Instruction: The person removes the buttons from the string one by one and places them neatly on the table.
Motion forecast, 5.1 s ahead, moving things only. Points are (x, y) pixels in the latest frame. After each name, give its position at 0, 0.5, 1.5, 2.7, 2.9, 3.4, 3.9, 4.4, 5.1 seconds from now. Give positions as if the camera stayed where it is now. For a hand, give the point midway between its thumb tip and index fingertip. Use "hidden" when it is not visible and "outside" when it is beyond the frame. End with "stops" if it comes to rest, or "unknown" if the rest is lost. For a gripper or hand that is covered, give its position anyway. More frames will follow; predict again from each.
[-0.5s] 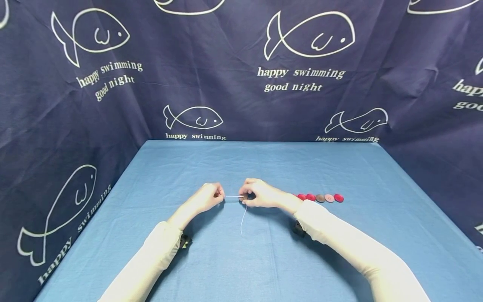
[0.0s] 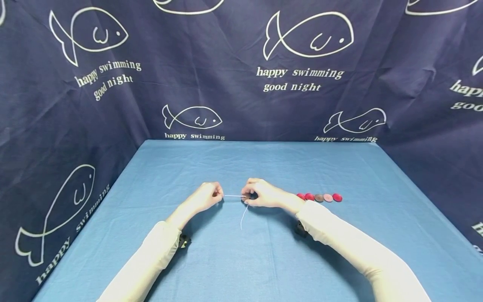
dark brown button: (245, 198) (247, 199) (253, 200) (258, 200) (259, 200) (261, 199) (263, 199) stops
right hand: (248, 200) (250, 201) (256, 201) (262, 202) (263, 202) (265, 202) (266, 202) (268, 202) (270, 202)

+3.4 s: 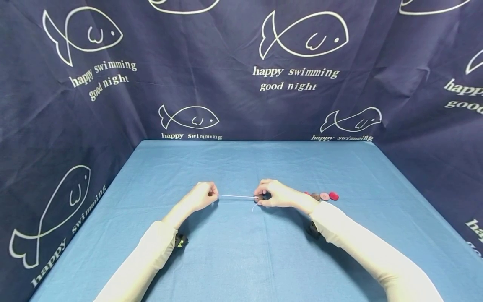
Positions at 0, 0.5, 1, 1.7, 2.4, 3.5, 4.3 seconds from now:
white string: (240, 196) (240, 196) (240, 197) (240, 196) (240, 195) (236, 195) (228, 198)
dark brown button: (257, 199) (259, 199) (260, 199) (263, 199) (263, 198) (265, 197) (267, 197)
left hand: (220, 196) (220, 197) (219, 196) (219, 196) (218, 194) (212, 194) (210, 194)
right hand: (261, 201) (263, 201) (264, 202) (267, 202) (267, 201) (269, 201) (271, 200)

